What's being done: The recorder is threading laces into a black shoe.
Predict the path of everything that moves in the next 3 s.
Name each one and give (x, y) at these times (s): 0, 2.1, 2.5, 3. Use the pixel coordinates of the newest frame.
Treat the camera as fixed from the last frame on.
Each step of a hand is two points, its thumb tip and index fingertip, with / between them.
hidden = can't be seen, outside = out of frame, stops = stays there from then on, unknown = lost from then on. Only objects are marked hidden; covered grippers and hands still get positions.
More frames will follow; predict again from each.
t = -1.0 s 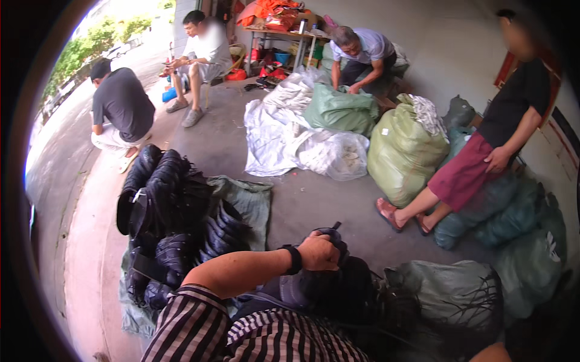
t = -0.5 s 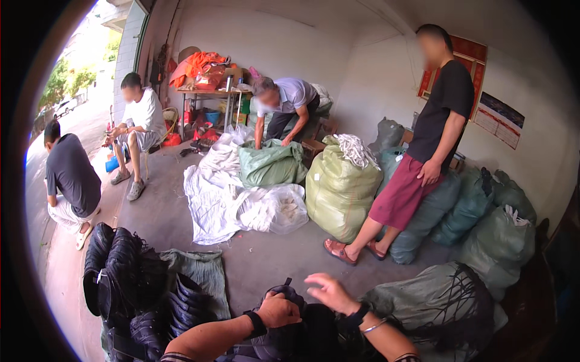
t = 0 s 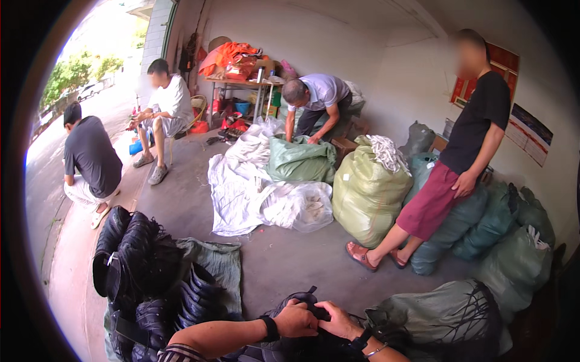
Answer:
black shoe: (295, 337) (289, 340) (293, 336) (287, 321)

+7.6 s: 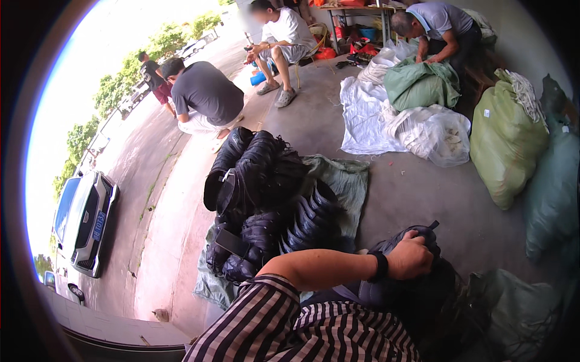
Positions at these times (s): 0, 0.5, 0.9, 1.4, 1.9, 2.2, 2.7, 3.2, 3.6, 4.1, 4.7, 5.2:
black shoe: (397, 276) (392, 274) (395, 272) (412, 247) (400, 262) (399, 264) stops
dark shoelace: hidden hidden hidden hidden hidden (421, 256) (416, 269) (428, 259) (423, 262) (415, 271) (451, 267) (491, 264)
left hand: (425, 270)/(424, 268) (423, 266)/(421, 265) (421, 270)/(418, 268) (411, 266)/(411, 261) (410, 274)/(410, 269) (408, 271)/(410, 268) (408, 274)/(410, 270) (410, 274)/(411, 269) (409, 270)/(410, 265) (408, 272)/(411, 267) (406, 277)/(408, 272) (412, 275)/(414, 272)

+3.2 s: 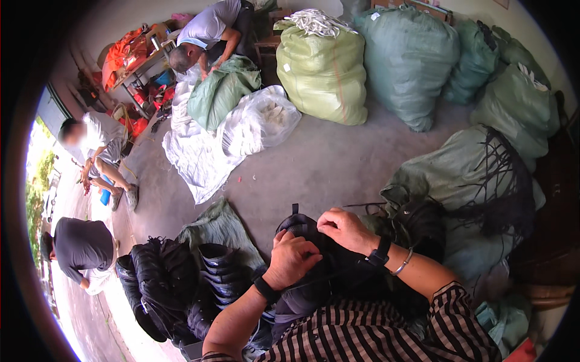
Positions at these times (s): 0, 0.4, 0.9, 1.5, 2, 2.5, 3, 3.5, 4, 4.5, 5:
dark shoelace: (320, 235) (320, 240) (320, 253) (333, 234) (368, 198) (304, 256) (287, 249) (284, 249) (310, 227) (371, 214) (387, 216)
left hand: (318, 259)/(315, 255) (313, 257)/(310, 253) (314, 259)/(312, 254) (316, 265)/(314, 260) (320, 259)/(319, 255) (284, 253)/(289, 239) (279, 260)/(285, 246) (278, 261)/(279, 251) (298, 258)/(289, 255) (277, 255)/(275, 249) (271, 221)/(282, 229)
right hand: (321, 229)/(324, 227) (319, 231)/(324, 230) (323, 251)/(324, 250) (347, 216)/(350, 233) (466, 54)/(473, 73) (391, 177)/(382, 176) (293, 245)/(289, 243) (295, 243)/(296, 238) (324, 224)/(323, 236) (488, 131)/(488, 130) (522, 133)/(517, 136)

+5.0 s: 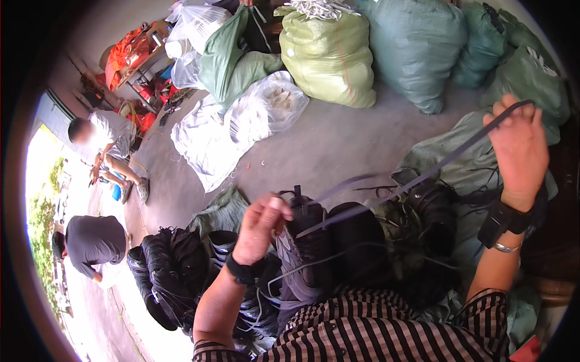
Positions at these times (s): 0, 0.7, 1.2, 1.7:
dark shoelace: (390, 195) (292, 238) (306, 236) (306, 237)
left hand: (274, 204)/(286, 212) (191, 246)/(199, 243) (277, 242)/(278, 244) (285, 244)/(284, 246)
right hand: (532, 108)/(526, 112) (356, 207)/(349, 201) (332, 226)/(335, 225) (334, 227)/(338, 224)

